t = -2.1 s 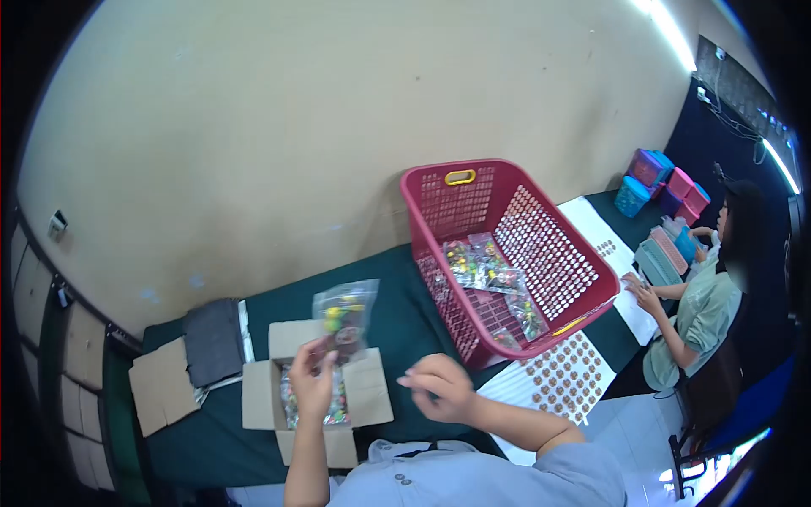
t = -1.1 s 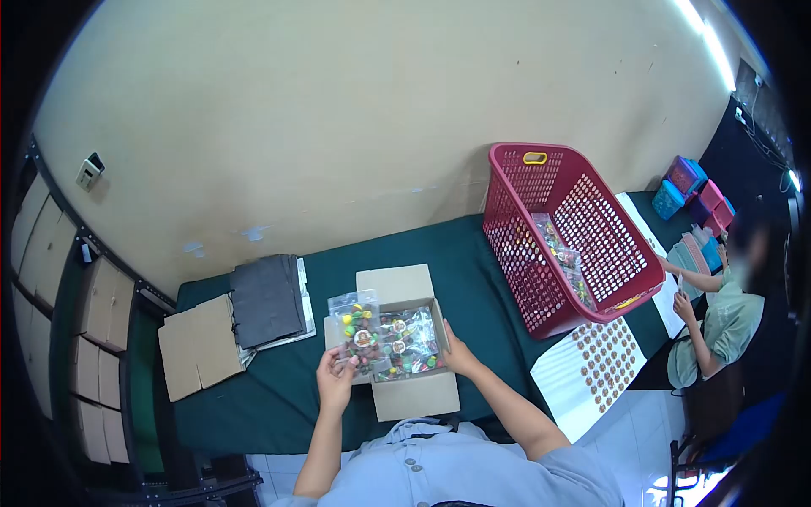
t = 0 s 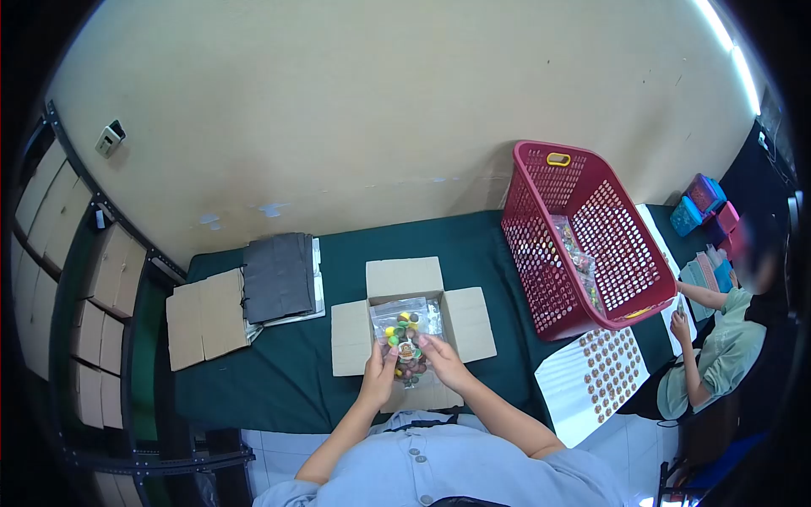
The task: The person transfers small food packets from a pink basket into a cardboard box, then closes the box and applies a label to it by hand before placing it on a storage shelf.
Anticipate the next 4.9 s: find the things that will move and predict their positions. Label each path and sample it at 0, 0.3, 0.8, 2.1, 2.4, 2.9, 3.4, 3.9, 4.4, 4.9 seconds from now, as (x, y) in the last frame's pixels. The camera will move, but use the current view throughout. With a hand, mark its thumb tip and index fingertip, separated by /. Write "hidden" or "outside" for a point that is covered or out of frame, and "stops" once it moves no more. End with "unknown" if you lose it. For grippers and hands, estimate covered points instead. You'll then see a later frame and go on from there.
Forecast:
clear candy packet with yellow and green sweets: (404, 343) (406, 348) (411, 350) (419, 369) (404, 376) (409, 355) (412, 372) (417, 373) (420, 374) (430, 379)
left hand: (399, 350)/(394, 338) (399, 350)/(397, 338) (419, 366)/(402, 336) (425, 373)/(412, 352) (396, 356)/(399, 355) (420, 367)/(411, 337) (406, 360)/(409, 357) (397, 357)/(413, 355) (413, 361)/(410, 345) (404, 360)/(409, 346)
right hand: (419, 343)/(411, 335) (418, 346)/(409, 345) (427, 343)/(415, 346) (426, 347)/(424, 349) (424, 354)/(408, 357) (423, 354)/(414, 334) (418, 356)/(417, 348) (436, 346)/(424, 350) (416, 350)/(419, 334) (429, 341)/(417, 346)

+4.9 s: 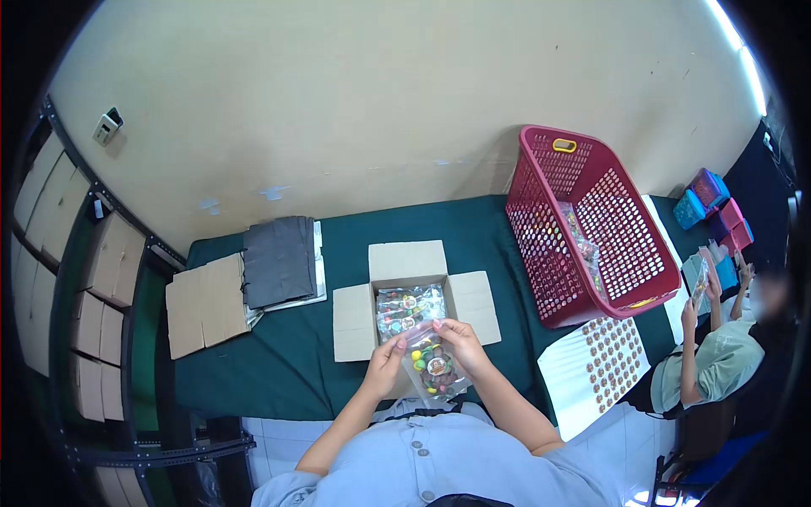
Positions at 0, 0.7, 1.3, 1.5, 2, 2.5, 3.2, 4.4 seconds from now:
clear candy packet with yellow and green sweets: (433, 365) (412, 336) (420, 338) (407, 334) stops
clear candy packet with yellow, brown and red sweets: hidden hidden hidden hidden (595, 213) (595, 213) (591, 209) (600, 326)
left hand: (408, 345)/(413, 331) (386, 330)/(384, 314) (427, 342)/(427, 328) (485, 310)/(490, 293) (602, 247)/(618, 237) (591, 250)/(603, 231) (589, 258)/(601, 241) (501, 338)/(496, 311)
right hand: (434, 326)/(421, 331) (449, 337)/(455, 325) (485, 332)/(477, 322) (576, 299)/(570, 289) (590, 249)/(587, 242) (590, 248)/(593, 243) (579, 233)/(583, 227) (532, 338)/(520, 302)

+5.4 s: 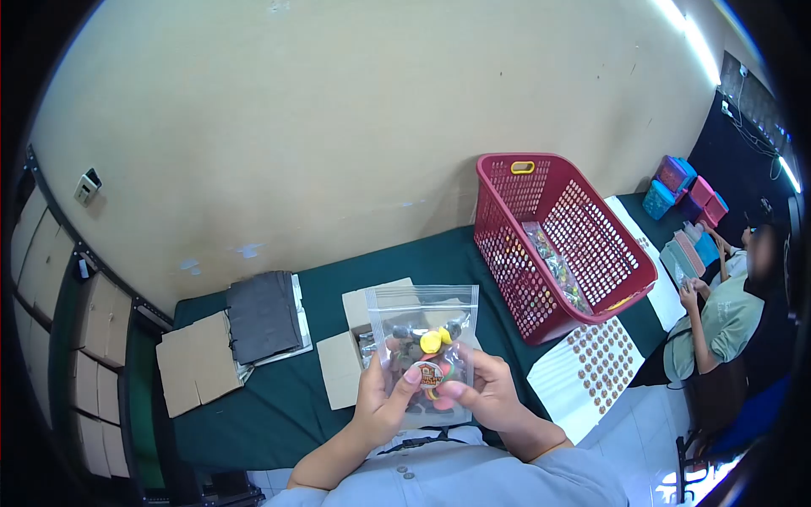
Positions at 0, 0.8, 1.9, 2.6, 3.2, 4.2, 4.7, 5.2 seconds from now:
clear candy packet with yellow, brown and red sweets: (424, 356) (451, 370) (421, 363) (440, 342) (423, 389) (428, 367) (404, 348) (383, 359)
left hand: (415, 371)/(413, 339) (455, 403)/(435, 347) (436, 400)/(419, 348) (391, 359)/(388, 331) (393, 368)/(406, 358) (426, 397)/(418, 366) (361, 355)/(359, 344) (391, 386)/(383, 369)
right hand: (443, 385)/(435, 346) (468, 364)/(453, 349) (422, 387)/(426, 348) (460, 339)/(445, 333) (426, 356)/(417, 355) (446, 358)/(440, 358) (424, 320)/(423, 314) (404, 381)/(397, 364)

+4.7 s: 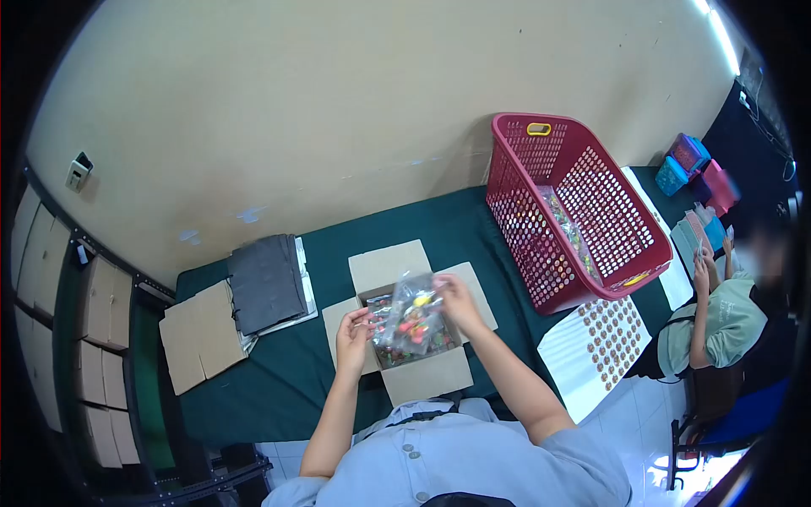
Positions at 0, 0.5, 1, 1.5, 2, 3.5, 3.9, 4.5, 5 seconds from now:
clear candy packet with yellow, brown and red sweets: (414, 314) (392, 325) stops
clear candy packet with green and mixed sweets: hidden hidden hidden (598, 243) (622, 145) (347, 407) (344, 389) (368, 398) (350, 375)
left hand: (369, 323)/(367, 312) (400, 355)/(392, 337) (417, 334)/(413, 325) (595, 230)/(611, 211) (575, 226)/(583, 208) (374, 359)/(373, 338) (423, 371)/(407, 340) (397, 365)/(407, 348) (416, 362)/(397, 324)
right hand: (436, 286)/(435, 279) (413, 349)/(406, 331) (591, 237)/(588, 223) (554, 261)/(548, 252) (579, 194)/(575, 182) (400, 350)/(385, 342) (413, 342)/(413, 325) (429, 359)/(416, 361) (406, 355)/(396, 336)

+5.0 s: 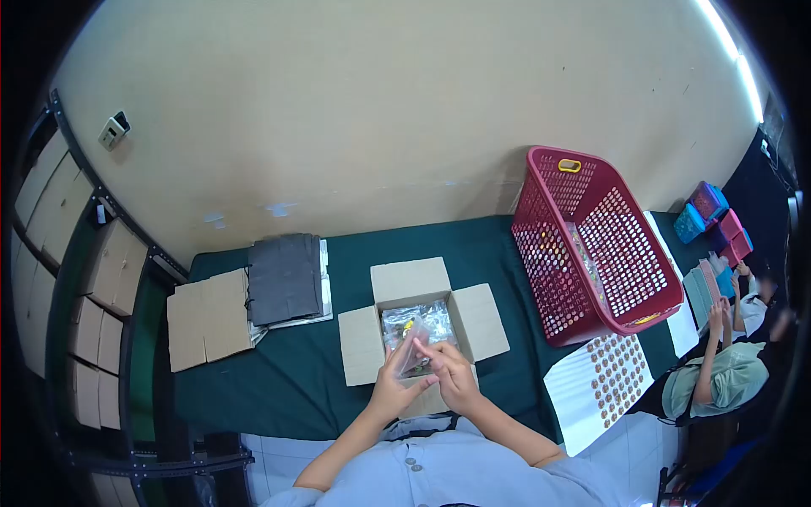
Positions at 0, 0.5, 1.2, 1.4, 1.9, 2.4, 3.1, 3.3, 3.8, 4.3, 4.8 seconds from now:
clear candy packet with green and mixed sweets: (413, 355) (431, 371) (454, 333) (452, 331) (446, 337) (446, 337) (446, 337) (446, 337) hidden hidden hidden
small cardboard box: (421, 335) (421, 335) (421, 335) (424, 337) (421, 332) (416, 336) (408, 367) (409, 370) (411, 380) (402, 370) (467, 362)
left hand: (433, 372)/(419, 334) (414, 364)/(424, 361) (356, 366)/(335, 347) (385, 384)/(385, 352) (390, 385)/(401, 359) (382, 359)/(372, 326) (417, 366)/(408, 335) (404, 354)/(401, 334) (410, 362)/(412, 347) (408, 371)/(410, 356) (482, 357)/(479, 335)
right hand: (424, 365)/(416, 345) (452, 344)/(445, 343) (435, 354)/(428, 343) (446, 347)/(439, 336) (506, 331)/(507, 320) (441, 358)/(436, 348) (461, 338)/(471, 324) (444, 351)/(444, 332) (429, 387)/(426, 365) (410, 390)/(414, 377) (566, 376)/(564, 371)

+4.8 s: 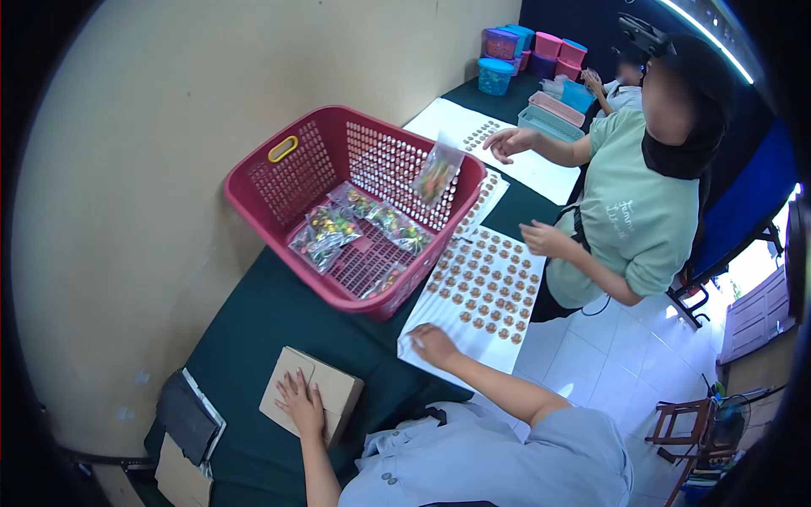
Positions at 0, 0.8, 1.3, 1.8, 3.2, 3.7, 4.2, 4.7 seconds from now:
small round sticker label: hidden (465, 321) (457, 327) (399, 371) (322, 398) stops
right hand: (413, 343)/(410, 338) (464, 320)/(466, 315) (463, 328)/(463, 320) (404, 366)/(402, 365) (312, 401)/(322, 399) (308, 405)/(310, 401) (312, 399)/(314, 397) (315, 401)/(301, 365)

